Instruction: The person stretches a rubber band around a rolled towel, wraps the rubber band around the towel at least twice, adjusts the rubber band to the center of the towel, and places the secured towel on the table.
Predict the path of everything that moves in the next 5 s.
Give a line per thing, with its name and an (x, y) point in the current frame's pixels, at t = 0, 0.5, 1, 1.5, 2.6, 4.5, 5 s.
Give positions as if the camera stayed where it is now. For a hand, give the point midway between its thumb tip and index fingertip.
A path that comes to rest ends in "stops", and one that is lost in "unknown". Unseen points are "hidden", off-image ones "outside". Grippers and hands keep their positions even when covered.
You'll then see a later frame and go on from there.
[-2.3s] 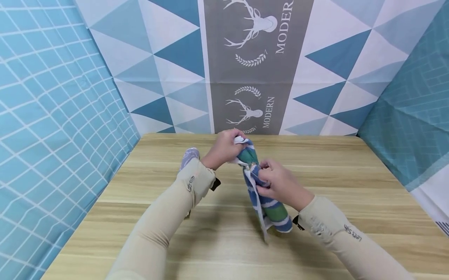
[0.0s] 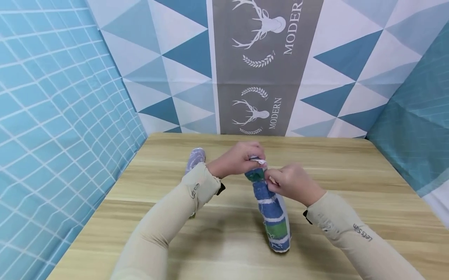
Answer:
blue and green striped rolled towel: (266, 199) (266, 199) (261, 193) (263, 176) (258, 188) (243, 160) (258, 178)
thin tan rubber band: (265, 179) (262, 184) (257, 180) (259, 172) (255, 167) (239, 151) (256, 164)
left hand: (261, 165) (257, 154) (247, 150) (248, 145) (244, 144) (228, 126) (247, 138)
right hand: (267, 180) (262, 188) (260, 187) (261, 174) (253, 167) (261, 184) (257, 165)

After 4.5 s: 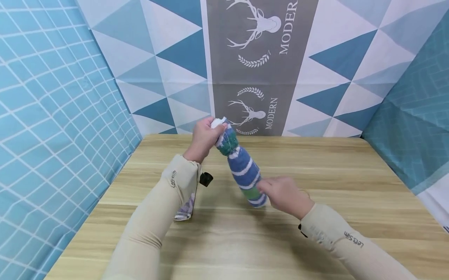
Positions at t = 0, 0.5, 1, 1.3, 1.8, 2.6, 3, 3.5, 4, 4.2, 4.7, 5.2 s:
blue and green striped rolled towel: (240, 162) (255, 180) (251, 182) (251, 181) (254, 180) (255, 186) (260, 196) (259, 198) (255, 195) (260, 194) (267, 184) (260, 187)
thin tan rubber band: (235, 152) (253, 166) (251, 169) (249, 167) (253, 169) (255, 173) (259, 182) (258, 184) (257, 190) (262, 181) (267, 168) (257, 177)
left hand: (224, 127) (243, 139) (247, 140) (245, 138) (247, 140) (252, 144) (253, 151) (245, 150) (233, 147) (237, 145) (249, 165) (238, 171)
right hand: (258, 186) (254, 167) (250, 170) (248, 168) (253, 169) (255, 171) (259, 184) (260, 195) (259, 199) (261, 187) (267, 175) (255, 181)

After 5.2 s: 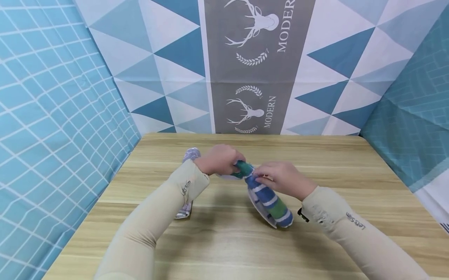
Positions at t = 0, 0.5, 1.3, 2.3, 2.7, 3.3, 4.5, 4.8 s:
blue and green striped rolled towel: (257, 185) (257, 190) (258, 189) (254, 185) (252, 183) (260, 168) (255, 190) (256, 195)
thin tan rubber band: (255, 175) (253, 179) (256, 180) (257, 181) (260, 185) (253, 161) (252, 176) (250, 184)
left hand: (236, 169) (238, 172) (242, 171) (241, 161) (237, 160) (241, 150) (235, 166) (235, 171)
right hand: (252, 179) (252, 178) (253, 179) (258, 188) (264, 194) (260, 174) (255, 176) (251, 183)

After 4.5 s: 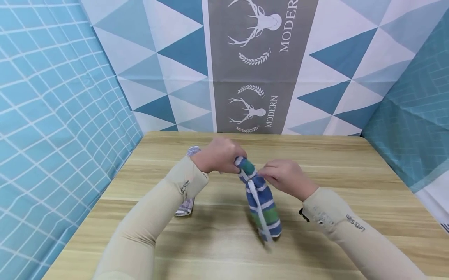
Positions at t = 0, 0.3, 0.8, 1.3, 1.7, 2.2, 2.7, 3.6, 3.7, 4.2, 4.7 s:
blue and green striped rolled towel: (256, 189) (258, 194) (261, 195) (260, 194) (258, 191) (253, 179) (235, 140) (255, 153) (256, 151) (252, 156) (257, 174)
thin tan rubber band: (254, 175) (251, 183) (253, 184) (253, 183) (253, 182) (257, 179) (230, 140) (254, 152) (255, 150) (250, 155) (257, 167)
left hand: (237, 165) (236, 170) (237, 173) (237, 172) (234, 165) (226, 159) (206, 136) (234, 145) (235, 138) (227, 131) (237, 140)
right hand: (256, 175) (253, 182) (255, 186) (254, 178) (254, 181) (262, 185) (277, 183) (267, 159) (268, 158) (262, 167) (254, 164)

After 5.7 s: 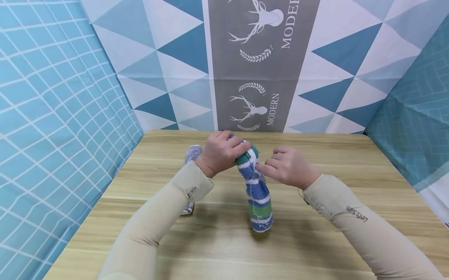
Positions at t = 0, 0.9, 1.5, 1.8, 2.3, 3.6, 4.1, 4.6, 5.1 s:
blue and green striped rolled towel: (254, 180) (248, 185) (252, 169) (251, 157) (258, 151) (252, 165) stops
thin tan rubber band: (256, 170) (253, 188) (250, 168) (248, 156) (251, 150) (247, 165) stops
left hand: (245, 145) (232, 154) (220, 157) (220, 154) (214, 144) (215, 160) (213, 160) (209, 153) (186, 148)
right hand: (256, 166) (255, 194) (261, 176) (278, 170) (294, 151) (284, 164) (287, 163) (284, 160) (283, 177)

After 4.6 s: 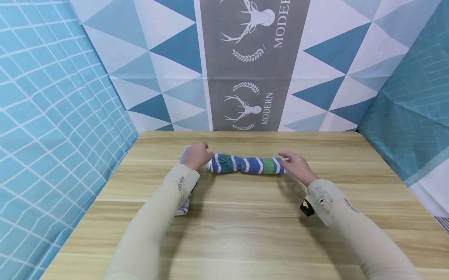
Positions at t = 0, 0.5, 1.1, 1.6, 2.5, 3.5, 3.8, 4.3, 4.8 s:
purple patterned rolled towel: (183, 206) (183, 206) (183, 206) (183, 206) (187, 179) (190, 159) (192, 156) (200, 157) (218, 159)
thin tan rubber band: (300, 190) (300, 190) (300, 190) (300, 190) (299, 191) (293, 193) (292, 193) (292, 190) (293, 176)
left hand: (204, 153) (180, 149) (164, 167) (165, 171) (182, 175) (186, 157) (187, 148) (196, 149) (217, 157)
right hand: (278, 158) (277, 176) (294, 188) (308, 194) (306, 199) (300, 198) (300, 195) (294, 187) (289, 175)

